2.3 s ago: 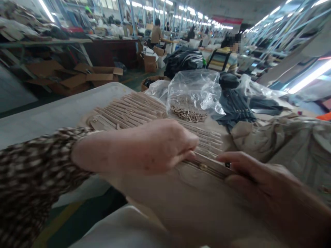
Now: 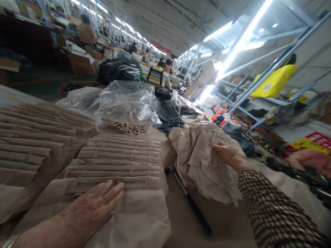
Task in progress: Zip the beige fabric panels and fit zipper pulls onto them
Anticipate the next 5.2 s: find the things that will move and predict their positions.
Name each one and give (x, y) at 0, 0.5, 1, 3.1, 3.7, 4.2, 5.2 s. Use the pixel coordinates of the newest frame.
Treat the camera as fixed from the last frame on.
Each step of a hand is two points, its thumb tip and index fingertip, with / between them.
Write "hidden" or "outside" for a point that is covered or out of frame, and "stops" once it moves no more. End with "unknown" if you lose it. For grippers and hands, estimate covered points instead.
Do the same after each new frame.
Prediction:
beige zippered fabric panel: (212, 162) (182, 183) outside (121, 211) hidden hidden hidden
beige zippered fabric panel: hidden hidden hidden (211, 151) outside (107, 247) (118, 226)
left hand: (109, 205)/(124, 198) (109, 194)/(126, 183) (69, 219)/(51, 227) (86, 234)/(115, 203) outside/(117, 236) (92, 201)/(82, 201) (95, 236)/(121, 213)

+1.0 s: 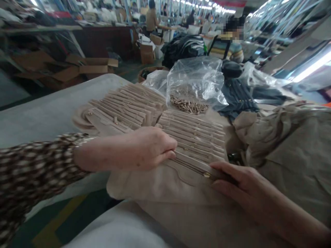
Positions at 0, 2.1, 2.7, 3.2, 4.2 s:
beige zippered fabric panel: (178, 180) (185, 171) hidden hidden hidden
beige zippered fabric panel: hidden (328, 154) (240, 208) (178, 188) (182, 179)
left hand: (172, 156)/(162, 157) (163, 173)/(182, 163) (227, 181)/(224, 180) (173, 154)/(166, 151) (168, 177)/(184, 172)
right hand: (214, 178)/(210, 176) outside (252, 189)/(239, 185) (202, 167)/(204, 172) (302, 144)/(298, 140)

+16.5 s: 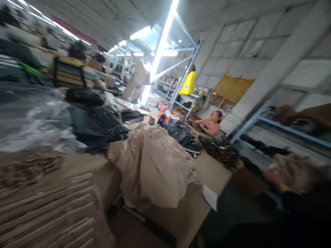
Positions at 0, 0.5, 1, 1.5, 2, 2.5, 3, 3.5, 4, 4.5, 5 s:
bunch of beige zipper pulls: hidden outside outside outside outside outside (4, 202) outside outside outside outside
beige zipper pull: hidden hidden hidden (5, 178) (17, 174) (36, 183) (40, 186) (40, 187) (37, 189) (38, 190) (35, 192)

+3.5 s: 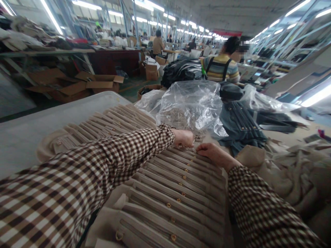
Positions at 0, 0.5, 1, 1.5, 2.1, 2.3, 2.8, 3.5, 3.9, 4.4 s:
bunch of beige zipper pulls: (184, 146) (182, 146) (183, 146) (180, 145) (185, 144) (187, 146) (184, 150) (179, 152) (182, 149) (183, 150)
beige zipper pull: hidden hidden hidden hidden (193, 141) (198, 140) (201, 142) (194, 150) (194, 154) (195, 154)
left hand: (194, 148)/(190, 148) (191, 148)/(190, 149) (191, 148)/(189, 149) (192, 146)/(187, 146) (196, 138)/(195, 142) (202, 139)/(197, 143) (211, 143)/(199, 148) (197, 152)/(194, 153) (191, 153)/(190, 153) (189, 153)/(189, 154)
right hand: (198, 153)/(195, 154) (200, 153)/(196, 155) (198, 154)/(196, 156) (197, 153)/(197, 153) (189, 142)/(192, 144) (197, 140)/(199, 141) (204, 143)/(204, 145) (195, 151)/(199, 153) (199, 156)/(196, 158) (200, 157)/(196, 159)

